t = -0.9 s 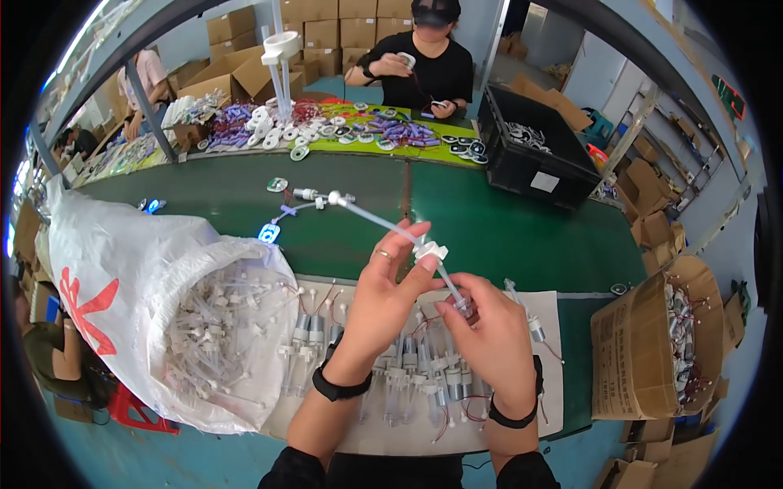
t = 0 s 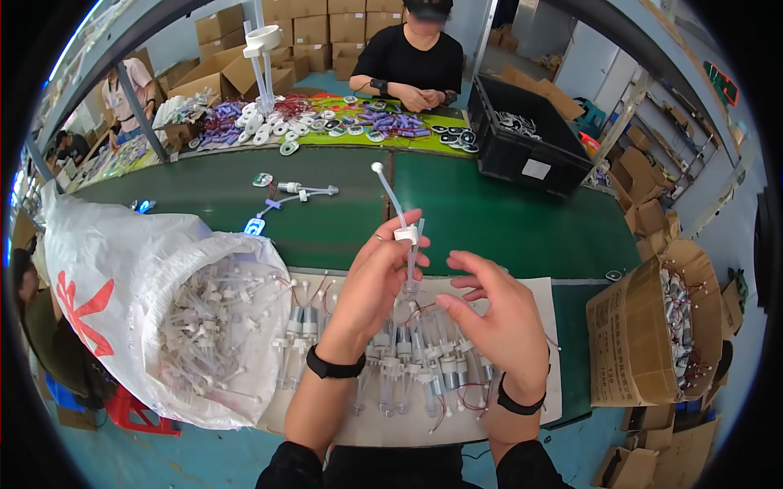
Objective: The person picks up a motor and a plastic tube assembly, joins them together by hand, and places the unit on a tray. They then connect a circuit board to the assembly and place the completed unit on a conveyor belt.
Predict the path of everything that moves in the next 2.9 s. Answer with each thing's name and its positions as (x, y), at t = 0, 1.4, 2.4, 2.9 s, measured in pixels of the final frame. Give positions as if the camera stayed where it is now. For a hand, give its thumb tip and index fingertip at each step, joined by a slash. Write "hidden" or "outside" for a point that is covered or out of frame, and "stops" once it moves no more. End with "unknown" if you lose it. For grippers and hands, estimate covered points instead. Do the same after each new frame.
clear plastic tube assembly with white connector: (406, 235) (403, 246) (422, 251) (425, 253)
left hand: (403, 240)/(416, 216) (402, 247)/(400, 231) (416, 239)/(420, 235) (420, 246)/(419, 242)
right hand: (445, 301)/(458, 255) (664, 300)/(669, 305) (726, 315)/(731, 303) (541, 244)/(537, 213)

